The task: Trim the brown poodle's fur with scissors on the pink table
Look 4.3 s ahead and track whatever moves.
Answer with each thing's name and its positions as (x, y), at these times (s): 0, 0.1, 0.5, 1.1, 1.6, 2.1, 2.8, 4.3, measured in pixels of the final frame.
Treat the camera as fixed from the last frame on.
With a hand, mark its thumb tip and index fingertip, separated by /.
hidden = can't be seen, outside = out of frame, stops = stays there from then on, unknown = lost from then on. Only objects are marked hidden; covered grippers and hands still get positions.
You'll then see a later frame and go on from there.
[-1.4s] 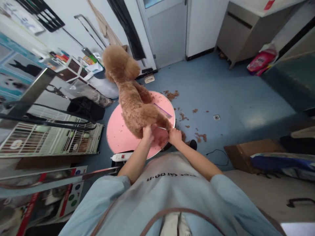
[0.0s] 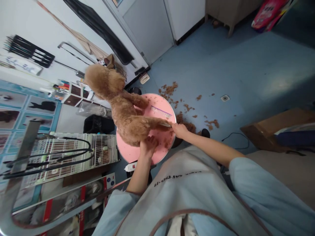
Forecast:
metal grooming scissors: (168, 125) (168, 127) (164, 130) (162, 129) (160, 127) (160, 127) (162, 132) (162, 128)
brown poodle: (125, 113) (125, 113) (123, 113) (122, 112) (121, 113) stops
left hand: (146, 134)/(150, 137) (142, 134)/(150, 134) (135, 134)/(133, 135) (127, 132)/(125, 134) (126, 131)/(125, 134) (125, 131)/(124, 134) (124, 130)/(123, 133) (122, 131)/(122, 135)
right hand: (175, 130)/(173, 126) (174, 131)/(173, 129) (171, 131)/(169, 132) (168, 130)/(167, 129) (168, 130)/(167, 130) (167, 129)/(166, 128) (165, 136)/(165, 133) (169, 133)/(168, 131)

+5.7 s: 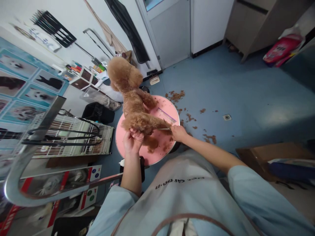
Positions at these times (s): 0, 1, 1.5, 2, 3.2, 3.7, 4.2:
metal grooming scissors: (167, 129) (163, 127) (172, 130) (169, 135) (172, 130) (170, 114) (169, 119)
left hand: (132, 127)/(131, 130) (131, 127)/(130, 130) (131, 125)/(130, 130) (133, 125)/(132, 130) (133, 125)/(132, 129) (148, 134)/(149, 133) (152, 131)/(153, 131)
right hand: (173, 133)/(172, 128) (170, 133)/(169, 130) (177, 138)/(175, 131) (174, 142)/(175, 140) (180, 137)/(176, 131) (174, 120)/(177, 117) (172, 121)/(175, 119)

